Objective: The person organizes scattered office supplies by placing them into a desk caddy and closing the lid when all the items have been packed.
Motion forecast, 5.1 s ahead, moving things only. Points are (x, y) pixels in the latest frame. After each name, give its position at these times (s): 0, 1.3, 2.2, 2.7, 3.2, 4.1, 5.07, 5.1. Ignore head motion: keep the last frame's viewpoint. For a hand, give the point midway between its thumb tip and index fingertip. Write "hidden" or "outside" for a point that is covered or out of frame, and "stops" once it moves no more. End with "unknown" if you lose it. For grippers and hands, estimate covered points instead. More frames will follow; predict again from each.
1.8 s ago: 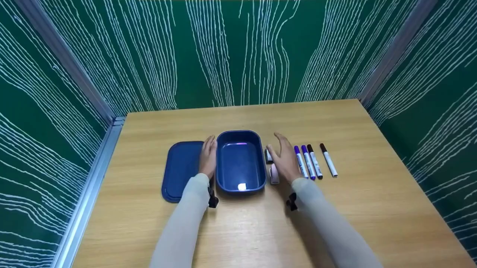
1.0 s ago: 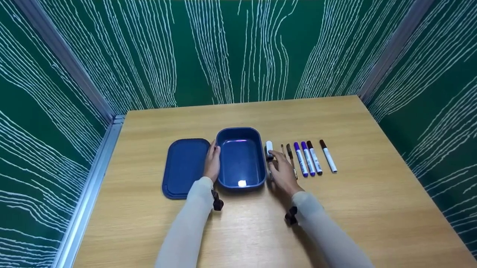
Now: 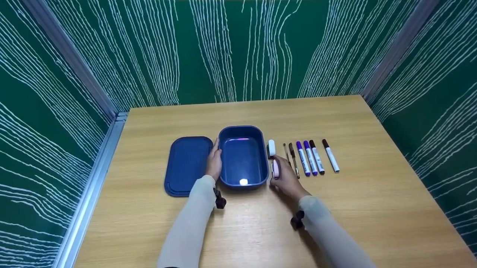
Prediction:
small pink stapler: (275, 169) (277, 166) (274, 160) (271, 157) (262, 157) (244, 162) (236, 167) (235, 167)
right hand: (283, 166) (286, 163) (282, 157) (278, 153) (269, 153) (250, 159) (242, 164) (241, 164)

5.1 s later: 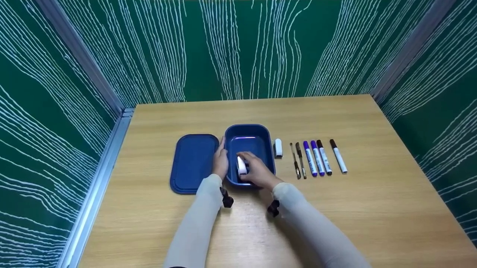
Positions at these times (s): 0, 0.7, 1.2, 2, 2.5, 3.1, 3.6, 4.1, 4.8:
right hand: (247, 163) (247, 165) (246, 167) (245, 168) (244, 165) (278, 123) (285, 136) (284, 145) (285, 145)

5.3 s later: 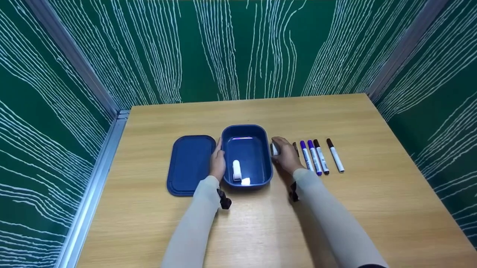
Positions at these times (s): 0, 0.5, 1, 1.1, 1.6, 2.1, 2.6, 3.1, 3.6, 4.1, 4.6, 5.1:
small pale blue stapler: (274, 149) (274, 149) (275, 149) (275, 148) (275, 144) (274, 140) (274, 136) (269, 134) (261, 134) (253, 135) (241, 139) (238, 142)
right hand: (282, 145) (282, 145) (282, 145) (283, 145) (282, 140) (281, 136) (281, 132) (274, 131) (266, 131) (258, 132) (246, 135) (243, 139)

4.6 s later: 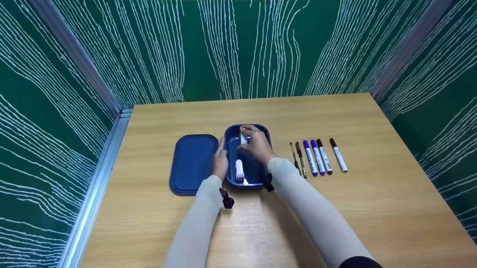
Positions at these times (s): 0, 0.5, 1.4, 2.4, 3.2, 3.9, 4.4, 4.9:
small pale blue stapler: (244, 138) (241, 142) (239, 150) stops
right hand: (249, 135) (246, 139) (245, 146) (244, 146) (245, 143) (249, 137) (258, 134) (283, 129)

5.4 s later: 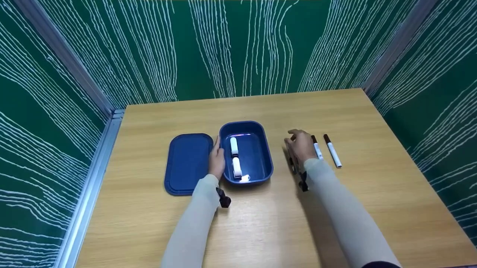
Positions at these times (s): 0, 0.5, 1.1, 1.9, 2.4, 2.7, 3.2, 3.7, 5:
thin dark ballpoint pen: (291, 159) (291, 159) (289, 158) (287, 157) (283, 153) (280, 151) (275, 147) (269, 144) (254, 151)
right hand: (296, 134) (294, 141) (294, 146) (295, 149) (288, 141) (285, 137) (281, 133) (276, 132) (259, 138)

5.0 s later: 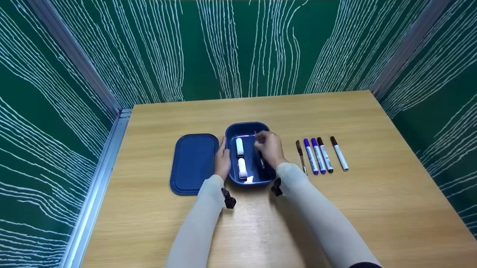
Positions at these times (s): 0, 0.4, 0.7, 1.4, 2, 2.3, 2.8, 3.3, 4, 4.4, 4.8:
thin dark ballpoint pen: (260, 152) (256, 154) (254, 156) (250, 161) stops
right hand: (265, 139) (260, 142) (258, 144) (256, 149) (254, 152) (254, 151) (254, 151) (265, 135) (309, 134) (307, 142) (308, 150)

